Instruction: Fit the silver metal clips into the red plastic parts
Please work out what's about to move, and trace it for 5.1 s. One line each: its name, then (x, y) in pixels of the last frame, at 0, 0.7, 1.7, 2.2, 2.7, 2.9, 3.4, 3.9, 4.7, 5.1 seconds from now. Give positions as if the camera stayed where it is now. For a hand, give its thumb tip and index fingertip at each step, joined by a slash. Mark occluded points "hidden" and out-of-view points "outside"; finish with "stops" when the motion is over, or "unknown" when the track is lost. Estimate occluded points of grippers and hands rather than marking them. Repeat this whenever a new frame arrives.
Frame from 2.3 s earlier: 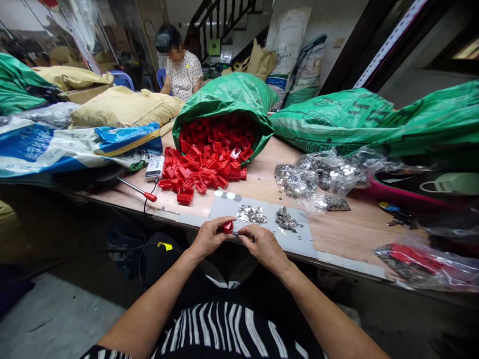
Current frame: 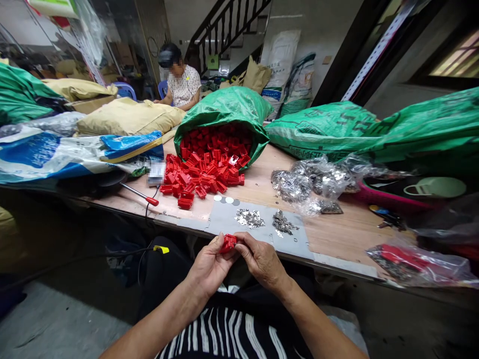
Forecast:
red plastic part: (228, 243) (229, 261) hidden hidden hidden hidden hidden hidden hidden hidden
red plastic part: (184, 201) (184, 201) (186, 201) (206, 217) (220, 229) (219, 232) (226, 243) (229, 248) (232, 253) (235, 257)
thin metal pick with yellow grip: hidden hidden hidden hidden hidden hidden hidden (241, 245) (250, 243) (252, 247)
dark silver metal clip: hidden hidden hidden (283, 227) (280, 229) (279, 227) (239, 242) (237, 244) hidden hidden
left hand: (223, 233)/(228, 236) (231, 253)/(227, 257) (191, 204)/(182, 196) (213, 224)/(199, 207) (224, 240)/(217, 219) (218, 231)/(215, 220) (233, 250)/(229, 235) (237, 254)/(233, 239) (240, 258)/(237, 243) (244, 265)/(240, 247)
right hand: (237, 246)/(231, 239) (263, 242)/(260, 239) (280, 230)/(280, 230) (282, 230)/(282, 229) (285, 229)/(282, 227) (282, 227)/(281, 226) (245, 242)/(241, 241) (241, 247)/(236, 245) (239, 247)/(247, 249) (243, 253)/(247, 253)

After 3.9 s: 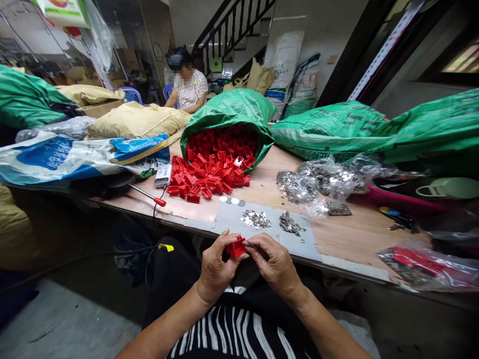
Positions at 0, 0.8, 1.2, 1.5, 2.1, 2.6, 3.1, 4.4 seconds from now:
red plastic part: (237, 248) (240, 253) (243, 257) (245, 261) (227, 241) (225, 240) (225, 240) (235, 240)
thin metal pick with yellow grip: (249, 245) (257, 244) (259, 248) (260, 250) hidden hidden hidden hidden
bright silver metal clip: hidden hidden hidden hidden hidden hidden (254, 219) (244, 242)
left hand: (244, 254)/(240, 239) (247, 259)/(245, 243) (251, 265)/(247, 248) (254, 271)/(247, 253) (235, 247)/(227, 235) (233, 246)/(225, 235) (233, 246)/(227, 232) (238, 243)/(236, 224)
right hand: (248, 247)/(243, 246) (246, 247)/(254, 249) (250, 254)/(254, 254) (254, 261)/(258, 257) (255, 228)/(252, 227) (251, 224)/(250, 224) (256, 222)/(253, 222) (244, 246)/(248, 244)

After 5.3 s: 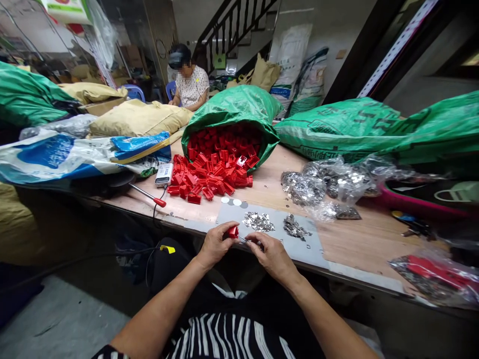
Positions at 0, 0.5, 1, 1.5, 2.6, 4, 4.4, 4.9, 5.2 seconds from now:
red plastic part: (232, 232) (233, 232) (233, 232) (225, 231) (234, 246) (235, 252) (230, 257) (228, 260) hidden
left hand: (238, 240)/(240, 224) (239, 240)/(240, 226) (239, 240)/(240, 228) (232, 231)/(226, 226) (228, 235)/(235, 238) (227, 240)/(234, 242) (226, 245)/(231, 249) (228, 254)/(226, 255) (224, 260)/(219, 257)
right hand: (250, 242)/(245, 240) (248, 241)/(243, 241) (246, 239)/(242, 242) (254, 242)/(249, 240) (245, 249)/(237, 239) (245, 246)/(237, 246) (238, 257)/(240, 253) (236, 243)/(234, 239) (227, 204)/(227, 197)

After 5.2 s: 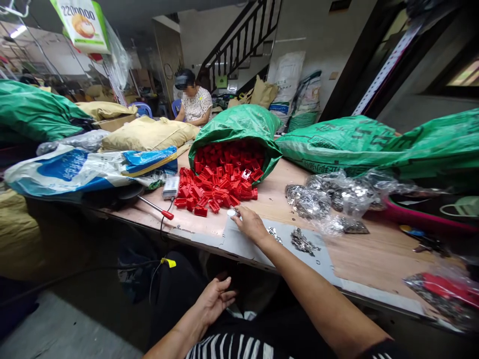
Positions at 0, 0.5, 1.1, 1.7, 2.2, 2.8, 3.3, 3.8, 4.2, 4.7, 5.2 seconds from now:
red plastic part: (225, 201) (225, 202) (242, 258) (252, 279) (249, 277) (249, 278) (248, 278) (249, 280) (250, 281) (253, 278) (256, 272)
dark silver metal clip: hidden hidden hidden hidden hidden hidden hidden hidden (313, 260) (316, 259) (272, 269)
left hand: (231, 276)/(225, 273) (231, 273)/(231, 270) (244, 265)/(237, 249) (250, 276)/(246, 276) (247, 276)/(244, 274) (246, 276)/(243, 276) (246, 277)/(242, 275) (247, 277)/(242, 276) (250, 281)/(244, 276) (256, 285)/(244, 266) (261, 278)/(257, 265)
right hand: (234, 217)/(233, 210) (226, 203)/(229, 204) (246, 260)/(243, 265) (316, 259)/(316, 257) (314, 265)/(314, 267) (310, 261)/(306, 259) (320, 262)/(319, 262) (319, 261)/(315, 262) (319, 261)/(315, 262) (323, 264)/(320, 263) (280, 272)/(278, 274)

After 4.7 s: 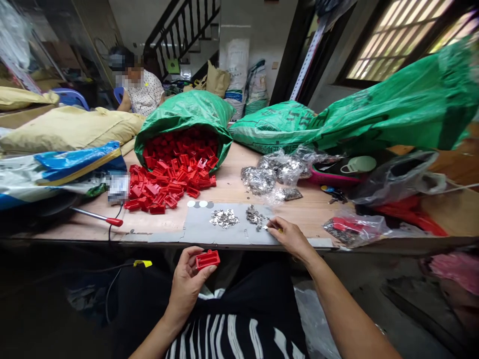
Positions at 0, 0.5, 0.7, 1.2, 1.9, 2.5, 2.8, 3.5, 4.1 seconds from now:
red plastic part: (207, 259) (210, 253) (209, 255) (210, 257) (216, 265) (212, 267) (200, 257) (196, 249) (202, 246)
thin metal pick with yellow grip: hidden (232, 244) (224, 248) (225, 247) (228, 247) hidden hidden hidden hidden
dark silver metal clip: (266, 226) (226, 246) (218, 248) hidden hidden hidden hidden hidden hidden
bright silver metal clip: hidden hidden hidden hidden hidden hidden hidden (225, 223) (211, 243)
left hand: (213, 264)/(204, 251) (217, 256)/(213, 246) (216, 258)/(213, 246) (216, 259)/(213, 247) (221, 268)/(221, 254) (220, 276)/(214, 260) (206, 261)/(200, 250) (199, 251)/(194, 233) (205, 249)/(200, 227)
right hand: (270, 229)/(269, 228) (232, 246)/(232, 248) (222, 251)/(221, 253) (224, 248)/(220, 249) (219, 258)/(226, 253) (222, 268)/(221, 262) (228, 228)/(228, 228) (227, 224)/(226, 224) (215, 245)/(211, 248)

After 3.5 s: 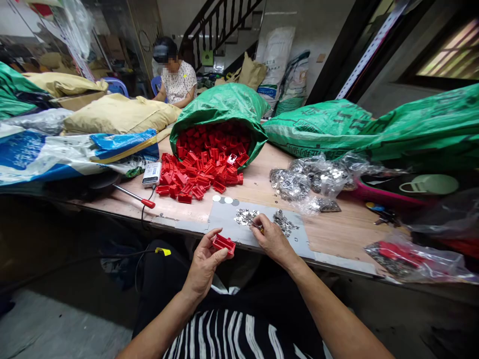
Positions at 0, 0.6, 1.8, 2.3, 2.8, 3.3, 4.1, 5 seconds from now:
red plastic part: (223, 245) (230, 244) (225, 233) (226, 233) (226, 233) (224, 240) (233, 250) hidden
bright silver metal clip: (251, 224) (239, 242) hidden hidden hidden hidden hidden hidden
left hand: (227, 249)/(221, 229) (233, 248)/(228, 225) (230, 239)/(234, 223) (230, 239)/(235, 224) (230, 239)/(234, 227) (233, 241)/(230, 235) (229, 242)/(227, 250) unknown
right hand: (254, 226)/(253, 226) (243, 246)/(239, 248) (244, 238)/(238, 237) (241, 239)/(235, 239) (238, 239)/(234, 240) (247, 245)/(241, 238) (244, 243)/(233, 243) (233, 204)/(228, 197)

